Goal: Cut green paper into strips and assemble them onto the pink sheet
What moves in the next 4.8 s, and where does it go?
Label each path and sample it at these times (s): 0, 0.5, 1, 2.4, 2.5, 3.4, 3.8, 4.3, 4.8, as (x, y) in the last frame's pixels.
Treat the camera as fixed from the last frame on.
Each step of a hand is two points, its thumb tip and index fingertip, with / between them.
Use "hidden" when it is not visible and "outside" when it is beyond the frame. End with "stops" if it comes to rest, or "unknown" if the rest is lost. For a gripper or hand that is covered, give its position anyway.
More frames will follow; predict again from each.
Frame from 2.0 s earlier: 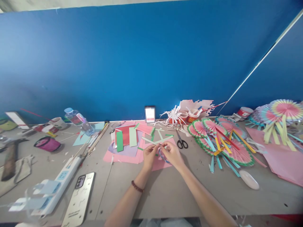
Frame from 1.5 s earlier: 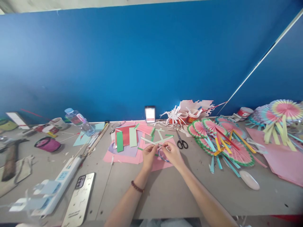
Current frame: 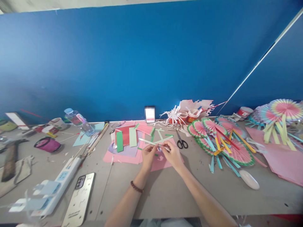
right hand: (162, 146)/(162, 148) (162, 146)/(162, 148) (161, 146)/(161, 148) (160, 148)/(160, 147) (159, 148)/(160, 148) (162, 148)/(161, 150) (162, 147)/(160, 149) (169, 142)/(169, 144) (168, 141)/(170, 146)

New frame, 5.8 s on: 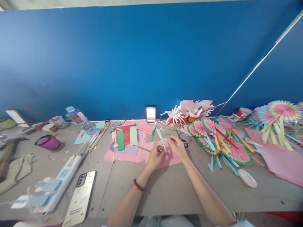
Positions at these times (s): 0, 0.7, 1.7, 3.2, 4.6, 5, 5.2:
green paper strip: (162, 141) (164, 143) (162, 147) (162, 146) (158, 144) (159, 145) (162, 147)
white tape backing strip: hidden hidden hidden hidden (188, 113) (171, 105) (172, 111)
left hand: (166, 151)/(162, 140) (163, 147)/(162, 142) (159, 144)/(158, 146) (162, 146)/(162, 148) (151, 141)/(149, 144) stops

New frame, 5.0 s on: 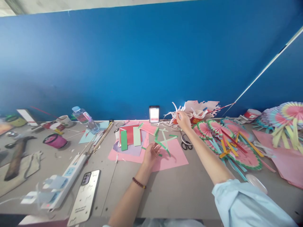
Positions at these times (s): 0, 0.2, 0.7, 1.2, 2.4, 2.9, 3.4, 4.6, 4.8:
green paper strip: (162, 146) (165, 148) (166, 147) (172, 163) (156, 169) stops
left hand: (155, 142)/(153, 146) (156, 142)/(153, 146) (162, 143)/(160, 146) (169, 159)/(167, 162) (146, 180)/(148, 177) (146, 179)/(148, 176) (148, 180)/(150, 173) stops
right hand: (177, 114)/(175, 115) (178, 116)/(176, 117) (169, 134)/(168, 140) (175, 161)/(173, 170) (154, 170)/(159, 169) stops

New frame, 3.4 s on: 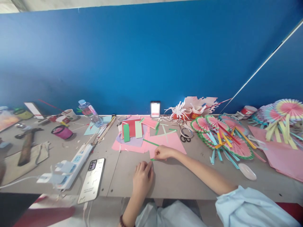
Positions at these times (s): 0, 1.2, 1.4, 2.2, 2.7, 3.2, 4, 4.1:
left hand: (149, 168)/(151, 163) (149, 167)/(151, 161) (149, 167)/(151, 161) (152, 169)/(156, 161) (152, 169)/(156, 159) (152, 169)/(156, 160) (156, 169)/(158, 158) (156, 169)/(158, 158)
right hand: (155, 161)/(158, 159) (155, 161)/(158, 160) (156, 161)/(158, 160) (157, 160)/(160, 161) (163, 157)/(166, 159) stops

